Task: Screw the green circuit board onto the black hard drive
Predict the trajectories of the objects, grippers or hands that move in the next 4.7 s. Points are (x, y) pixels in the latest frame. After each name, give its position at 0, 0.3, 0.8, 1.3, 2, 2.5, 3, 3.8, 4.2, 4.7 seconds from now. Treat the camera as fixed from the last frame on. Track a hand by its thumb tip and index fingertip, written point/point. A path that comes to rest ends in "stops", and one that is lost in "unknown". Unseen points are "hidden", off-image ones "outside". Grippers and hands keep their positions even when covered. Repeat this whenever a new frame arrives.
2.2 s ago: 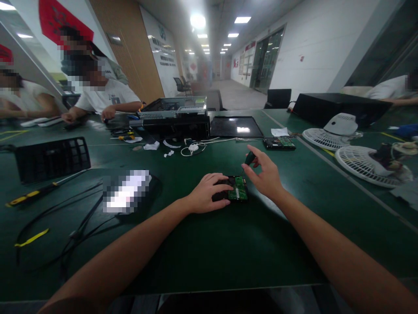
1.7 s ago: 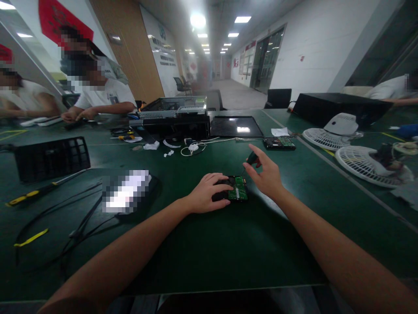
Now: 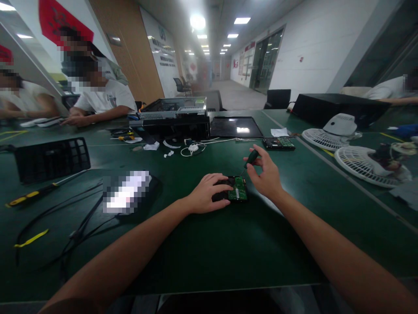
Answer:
green-handled screwdriver: (251, 159) (251, 159) (252, 159) (252, 159) (264, 172) (266, 183) stops
right hand: (249, 165)/(253, 145) (248, 165)/(253, 146) (249, 165)/(253, 145) (248, 165)/(254, 146) (257, 173)/(260, 166) (280, 159)/(279, 162) (277, 165)/(276, 165) stops

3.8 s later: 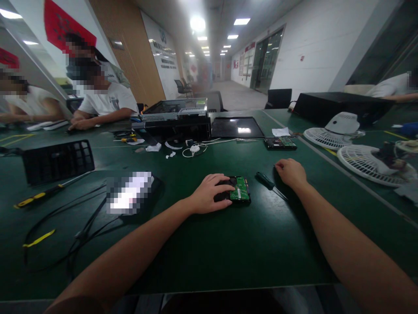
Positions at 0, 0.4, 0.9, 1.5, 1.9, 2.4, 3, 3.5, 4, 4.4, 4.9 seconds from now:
green-handled screwdriver: (268, 183) (268, 183) (268, 183) (268, 183) (266, 181) (264, 179) (262, 176) (258, 161) (252, 165) stops
tiny metal screw: hidden (274, 167) (274, 168) (259, 170) (245, 186) (243, 186) hidden hidden hidden hidden hidden
right hand: (277, 165)/(276, 166) (278, 165)/(276, 166) (276, 165)/(276, 166) (259, 168)/(259, 170) (247, 185)/(247, 188) (246, 186)/(245, 189) (260, 177)/(257, 171) (259, 154)/(264, 148) (252, 160)/(256, 153) stops

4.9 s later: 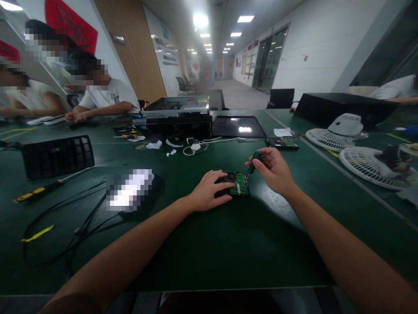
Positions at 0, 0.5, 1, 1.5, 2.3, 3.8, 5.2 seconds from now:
right hand: (254, 160)/(258, 153) (252, 163)/(256, 154) (255, 161)/(247, 150) (253, 160)/(250, 156) (249, 162)/(249, 164) stops

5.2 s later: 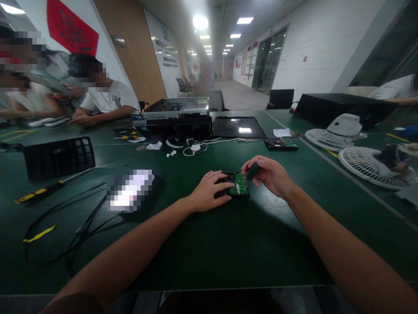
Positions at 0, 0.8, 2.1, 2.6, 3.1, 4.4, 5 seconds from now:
right hand: (256, 161)/(249, 167) (257, 156)/(243, 166) (260, 154)/(245, 162) (258, 158)/(248, 165) (258, 163)/(251, 164) (257, 159)/(251, 165) (249, 164)/(245, 168)

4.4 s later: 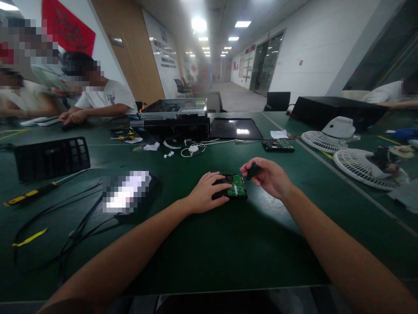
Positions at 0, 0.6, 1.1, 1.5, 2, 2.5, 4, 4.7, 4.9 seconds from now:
right hand: (254, 160)/(248, 167) (247, 165)/(242, 169) (254, 157)/(238, 167) (247, 163)/(244, 166) (255, 154)/(245, 167) (251, 159)/(243, 166) (255, 156)/(242, 164) (252, 160)/(246, 165) (254, 162)/(245, 167)

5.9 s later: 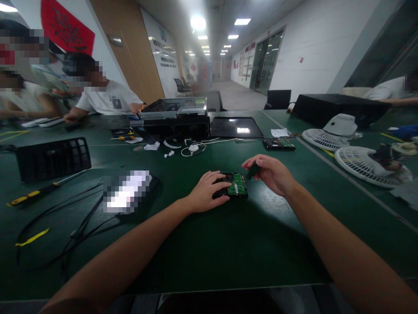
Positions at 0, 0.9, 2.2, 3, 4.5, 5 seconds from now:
green-handled screwdriver: (251, 172) (247, 169) (248, 165) (247, 166) (248, 163) (246, 161)
right hand: (255, 161)/(250, 165) (250, 160)/(245, 162) (245, 171)/(243, 153) (239, 179)/(245, 151) (244, 169)/(248, 152) (245, 168)/(249, 150)

